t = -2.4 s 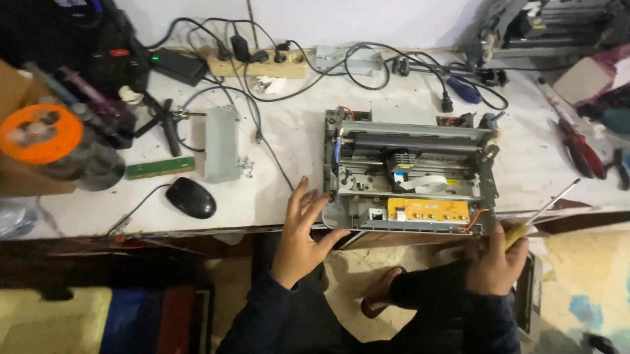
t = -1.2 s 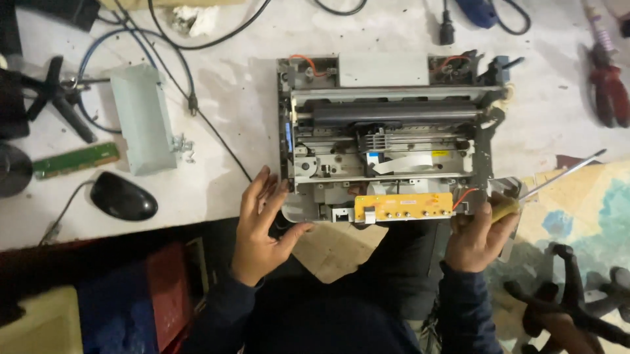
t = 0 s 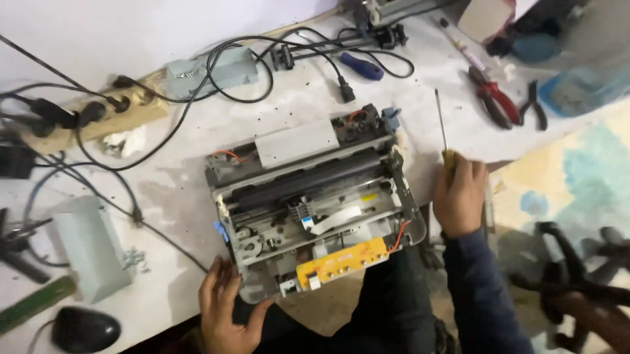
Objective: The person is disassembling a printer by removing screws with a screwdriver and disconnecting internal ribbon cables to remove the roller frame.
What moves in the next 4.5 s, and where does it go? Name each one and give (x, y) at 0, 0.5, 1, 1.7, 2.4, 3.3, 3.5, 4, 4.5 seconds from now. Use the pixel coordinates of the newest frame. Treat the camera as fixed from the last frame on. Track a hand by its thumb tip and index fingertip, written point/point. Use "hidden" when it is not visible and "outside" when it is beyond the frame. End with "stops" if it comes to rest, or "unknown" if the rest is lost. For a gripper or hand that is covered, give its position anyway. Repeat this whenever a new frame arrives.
grey sheet-metal cover: (91, 248) (91, 248) (100, 248) (74, 245) (45, 280) (340, 274) (374, 255) (373, 268) (348, 261)
left hand: (270, 299)/(239, 270) (222, 333)/(200, 287) (73, 275)/(67, 276) (36, 259)/(12, 288) outside outside/(255, 321) outside/(250, 343) (307, 333)/(290, 306) (278, 312)/(264, 280)
right hand: (443, 168)/(452, 154) (470, 174)/(484, 164) (410, 278)/(427, 267) (410, 266)/(427, 256) (443, 276)/(448, 263) (390, 340)/(395, 313) (445, 308)/(438, 279) (444, 296)/(443, 244) (408, 301)/(416, 262)

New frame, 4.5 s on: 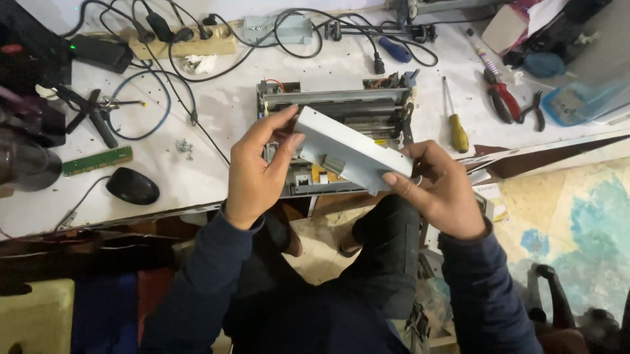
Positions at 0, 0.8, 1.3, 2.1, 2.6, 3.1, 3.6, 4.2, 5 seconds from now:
yellow-handled screwdriver: (454, 120) (454, 120) (454, 120) (454, 120) (454, 120) (454, 120) (454, 120) (454, 121) (442, 174)
grey sheet-metal cover: (350, 150) (356, 141) (365, 145) (347, 150) (343, 157) (344, 149) (273, 71) (240, 94) (235, 96)
left hand: (298, 136)/(296, 106) (326, 165)/(326, 155) (330, 152)/(338, 140) (299, 163)/(306, 139) (296, 167)/(303, 144) (298, 162)/(305, 141) (225, 108)/(226, 95) (213, 108)/(218, 117) (328, 182)/(321, 144)
right hand: (389, 177)/(401, 154) (351, 212)/(355, 200) (398, 149)/(393, 128) (387, 153)/(390, 137) (382, 166)/(381, 144) (385, 159)/(387, 138) (432, 113)/(443, 79) (447, 136)/(466, 126) (468, 171)/(504, 137)

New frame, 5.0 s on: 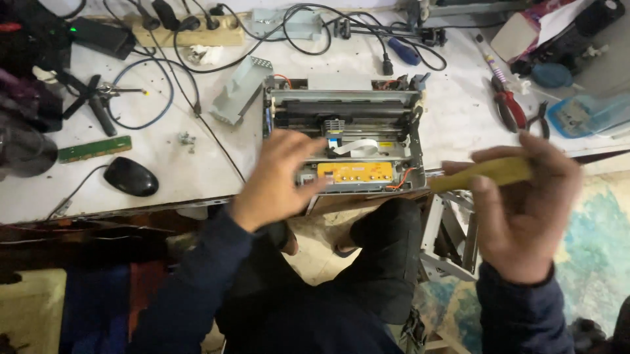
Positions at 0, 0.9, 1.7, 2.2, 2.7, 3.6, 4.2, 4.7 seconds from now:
yellow-handled screwdriver: (455, 181) (412, 163) (394, 186) (394, 186) (408, 151) (393, 172) (393, 156) (398, 157)
left hand: (332, 183)/(327, 144) (350, 187)/(342, 160) (348, 185)/(341, 163) (348, 185)/(341, 164) (349, 188)/(343, 165) (368, 185)/(389, 159) (378, 168)/(381, 167) (372, 169)/(377, 177)
right hand: (480, 179)/(521, 147) (438, 164)/(462, 129) (411, 194)/(422, 165) (415, 195)/(430, 166) (422, 137)/(452, 108) (416, 177)/(407, 131) (383, 183)/(400, 120) (373, 186)/(400, 117)

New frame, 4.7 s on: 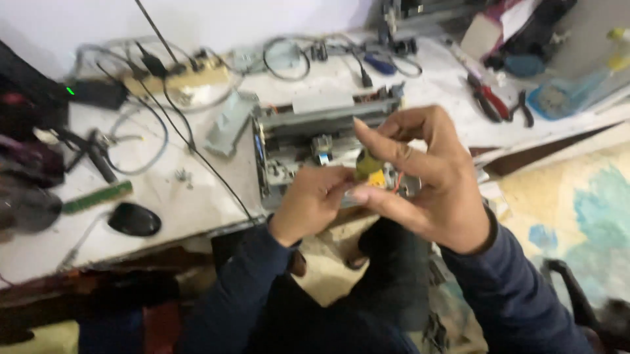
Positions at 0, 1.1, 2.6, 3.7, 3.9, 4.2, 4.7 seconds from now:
yellow-handled screwdriver: (366, 165) (379, 167) (387, 182) (447, 133) (431, 129) stops
left hand: (355, 179)/(362, 186) (346, 190)/(348, 188) (350, 192)/(351, 189) (347, 189)/(342, 190) (349, 186)/(343, 189) stops
right hand: (353, 195)/(364, 129) (402, 158)/(388, 123) (383, 201)/(390, 155) (474, 141)/(483, 145) (446, 145)/(461, 141) (392, 187)/(398, 153) (371, 191)/(369, 165)

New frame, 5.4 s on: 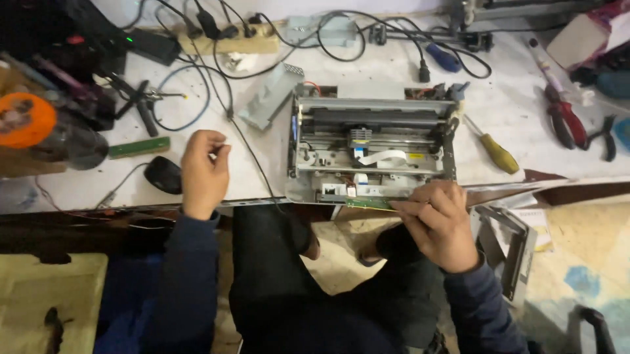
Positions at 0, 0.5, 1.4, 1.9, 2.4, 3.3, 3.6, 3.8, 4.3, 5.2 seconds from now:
grey sheet-metal cover: (271, 96) (271, 96) (271, 96) (278, 90) (247, 88) (411, 184) (425, 170) (413, 159) (424, 166) (388, 183)
left hand: (227, 145)/(221, 139) (227, 157)/(226, 153) (240, 130)/(227, 117) (276, 122)/(257, 94) (269, 130)/(213, 97) (418, 313)/(415, 304) (313, 229)/(283, 188) (306, 226)/(280, 185) (403, 241)/(378, 176) (355, 188)/(364, 164)
right hand: (398, 209)/(394, 204) (387, 212)/(384, 213) (378, 228)/(386, 218) (411, 257)/(412, 247) (428, 241)/(436, 229) (437, 214)/(431, 209) (465, 203)/(458, 188) (459, 184)/(450, 169) (426, 192)/(429, 180) (432, 201)/(424, 164)

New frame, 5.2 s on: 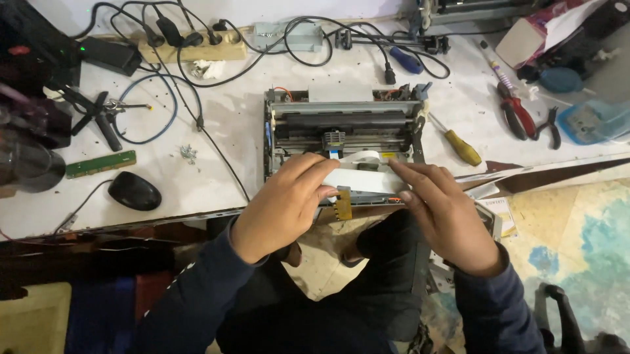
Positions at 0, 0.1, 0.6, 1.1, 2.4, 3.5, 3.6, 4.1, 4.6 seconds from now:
grey sheet-metal cover: (362, 181) (362, 179) (359, 173) (349, 175) (345, 185) (338, 167) (339, 168) (347, 177) (339, 165)
left hand: (330, 188)/(338, 164) (326, 184)/(335, 162) (326, 178)/(334, 163) (321, 184)/(329, 165) (303, 186)/(311, 169) (306, 184)/(302, 166) (307, 186)/(303, 168) (306, 181)/(303, 163) (303, 178)/(303, 163)
right hand: (405, 195)/(394, 160) (400, 191)/(399, 154) (403, 181)/(390, 158) (395, 182)/(386, 162) (392, 181)/(386, 166) (386, 187)/(384, 172) (386, 186)/(383, 173) (413, 213)/(401, 182) (389, 185)/(383, 168)

